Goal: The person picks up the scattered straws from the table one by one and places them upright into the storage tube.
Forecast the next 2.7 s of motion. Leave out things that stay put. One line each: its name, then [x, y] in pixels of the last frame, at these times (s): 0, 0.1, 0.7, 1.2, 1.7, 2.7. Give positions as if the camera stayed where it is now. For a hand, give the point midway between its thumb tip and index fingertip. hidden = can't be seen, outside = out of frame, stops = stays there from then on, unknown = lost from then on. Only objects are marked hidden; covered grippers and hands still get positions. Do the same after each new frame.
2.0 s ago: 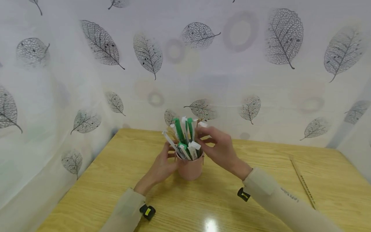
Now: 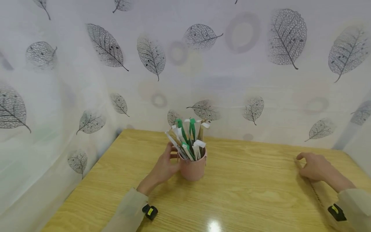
tan wooden straw-like stick: [312, 186] [310, 184] [294, 150] [265, 138] [222, 121] [202, 147]
right hand: [301, 165] [301, 165] [292, 136] [271, 117] [231, 104] [204, 139]

